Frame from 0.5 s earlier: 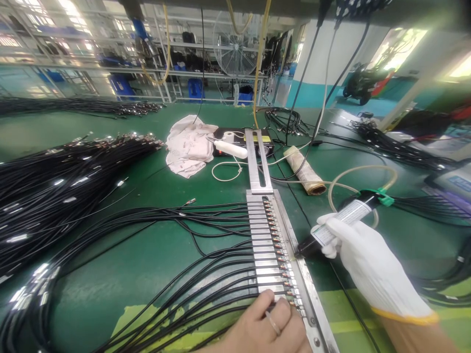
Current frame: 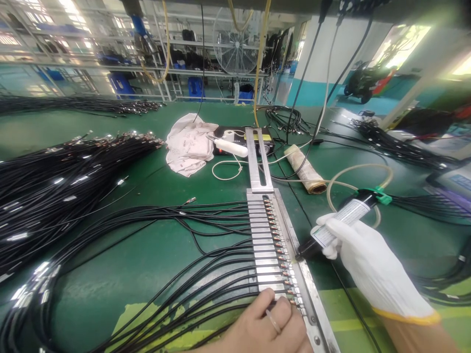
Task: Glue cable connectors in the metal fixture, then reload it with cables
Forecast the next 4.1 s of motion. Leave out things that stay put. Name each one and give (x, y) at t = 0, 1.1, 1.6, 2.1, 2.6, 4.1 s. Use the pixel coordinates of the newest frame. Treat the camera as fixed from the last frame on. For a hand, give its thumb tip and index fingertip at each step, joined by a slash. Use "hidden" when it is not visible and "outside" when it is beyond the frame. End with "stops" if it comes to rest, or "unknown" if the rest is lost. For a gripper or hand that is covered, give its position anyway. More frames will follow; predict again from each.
left hand: (301, 329)/(295, 331) (305, 333)/(297, 335) (302, 334)/(296, 341) (298, 333)/(295, 339) (300, 336)/(295, 339) (312, 344)/(296, 340)

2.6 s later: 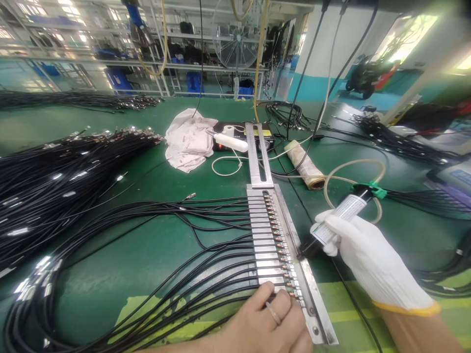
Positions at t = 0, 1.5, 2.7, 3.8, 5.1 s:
black glue syringe with white label and green cap: (338, 219) (338, 220) (342, 219) (333, 225) (333, 227)
left hand: (298, 326)/(294, 329) (310, 334)/(295, 330) (318, 345)/(294, 330) (317, 346)/(296, 331) outside/(301, 339)
right hand: (323, 215)/(317, 219) (322, 218)/(315, 222) (328, 216)/(319, 219) (318, 222)/(310, 227) (319, 224)/(311, 229)

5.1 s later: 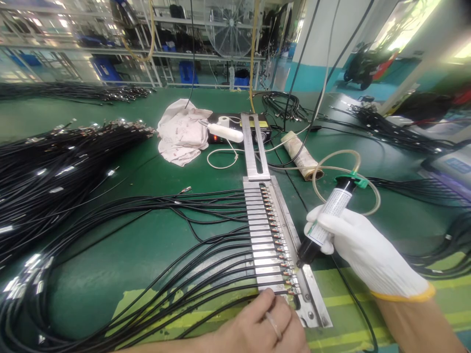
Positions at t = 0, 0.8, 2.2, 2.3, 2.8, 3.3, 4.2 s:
left hand: (317, 344)/(295, 324) outside/(290, 330) outside/(294, 327) outside/(294, 326) outside/(293, 331) outside/(294, 329) outside/(291, 342)

